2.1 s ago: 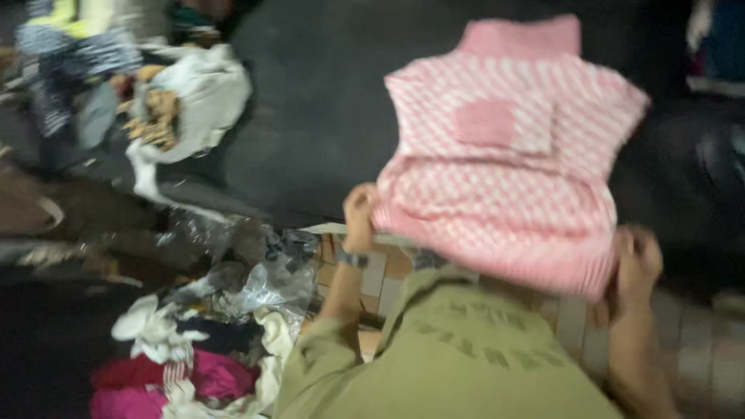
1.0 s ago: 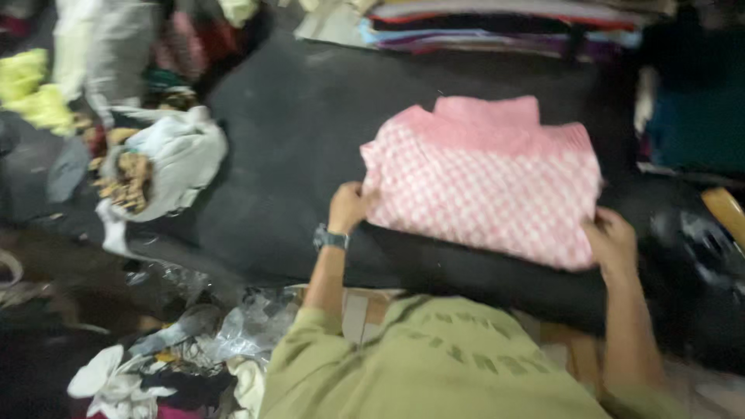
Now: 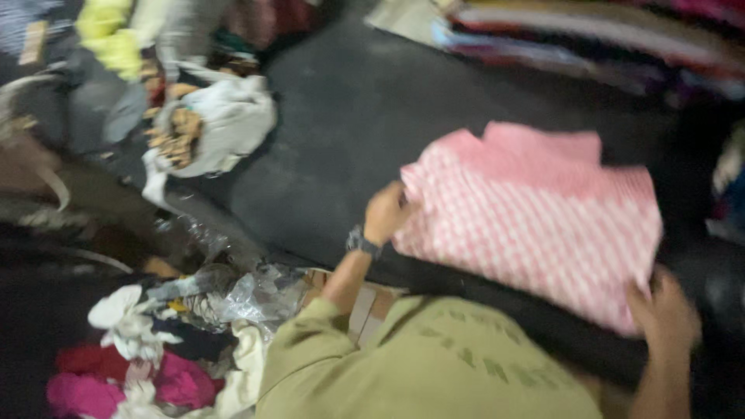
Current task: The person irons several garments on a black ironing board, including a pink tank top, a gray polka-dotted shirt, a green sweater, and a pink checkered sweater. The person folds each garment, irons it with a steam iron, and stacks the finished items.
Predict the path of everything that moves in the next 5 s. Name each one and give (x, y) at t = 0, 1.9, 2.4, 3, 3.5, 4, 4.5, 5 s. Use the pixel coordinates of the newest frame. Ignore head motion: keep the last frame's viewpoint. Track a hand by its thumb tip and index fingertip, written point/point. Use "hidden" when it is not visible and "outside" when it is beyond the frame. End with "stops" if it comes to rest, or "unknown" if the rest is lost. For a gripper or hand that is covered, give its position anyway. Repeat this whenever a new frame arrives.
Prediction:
pink checkered sweater: (533, 223) (530, 219) (529, 213) (522, 219) (526, 202) (522, 217) (530, 220) (544, 197)
steam iron with wooden handle: outside outside (743, 346) (481, 164) (468, 258) (611, 243) (719, 335) hidden
left hand: (417, 201)/(408, 190) (440, 138)/(431, 130) (399, 240)/(399, 240) (424, 235)/(427, 239) (401, 243)/(408, 247) (399, 243)/(405, 248) (409, 249)/(413, 248) (449, 203)/(449, 192)
right hand: (624, 278)/(653, 267) (677, 198)/(693, 195) outside (488, 148)/(501, 129) (488, 240)/(464, 224) (625, 242)/(644, 236) (712, 333)/outside (452, 207)/(461, 197)

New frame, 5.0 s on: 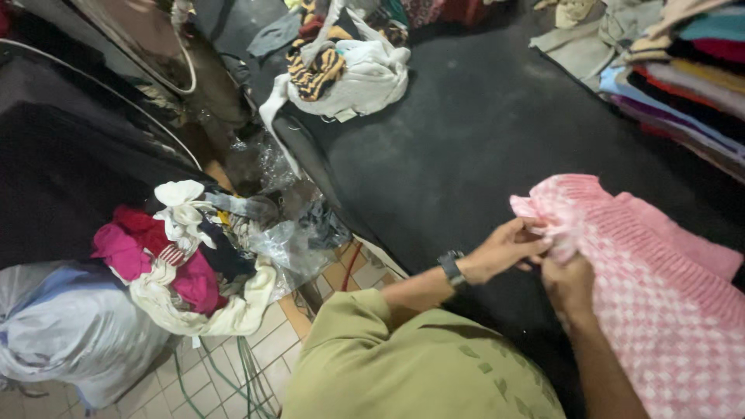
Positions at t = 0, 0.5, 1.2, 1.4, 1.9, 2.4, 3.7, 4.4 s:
pink checkered sweater: (646, 285) (687, 179) (607, 282) (599, 281) (611, 284) stops
left hand: (540, 244)/(540, 234) (591, 268)/(634, 226) (480, 257)/(479, 233) (473, 266)/(463, 252) (529, 259)/(518, 242) (628, 244)/(617, 242) (643, 246)/(643, 235) (629, 252)/(645, 239)
right hand: (537, 250)/(546, 245) (744, 244)/outside (667, 412)/outside (654, 400)/(671, 415) (667, 324)/(676, 325) (637, 237)/(644, 234) (638, 235)/(643, 220) (645, 233)/(649, 222)

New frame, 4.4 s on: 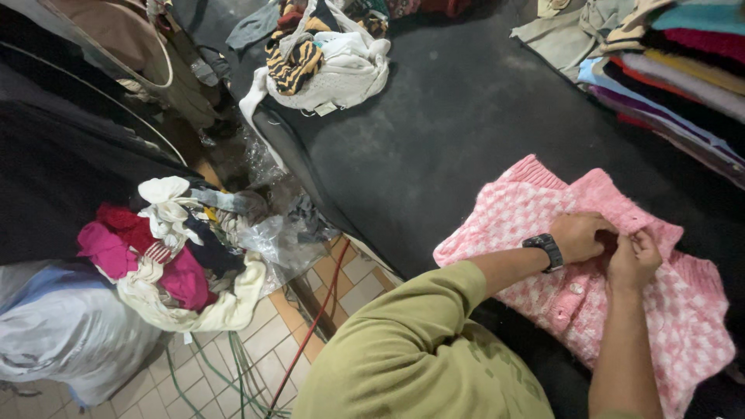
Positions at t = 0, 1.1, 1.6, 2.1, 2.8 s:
right hand: (622, 224)/(626, 213) (623, 221)/(629, 219) (620, 218)/(620, 234) stops

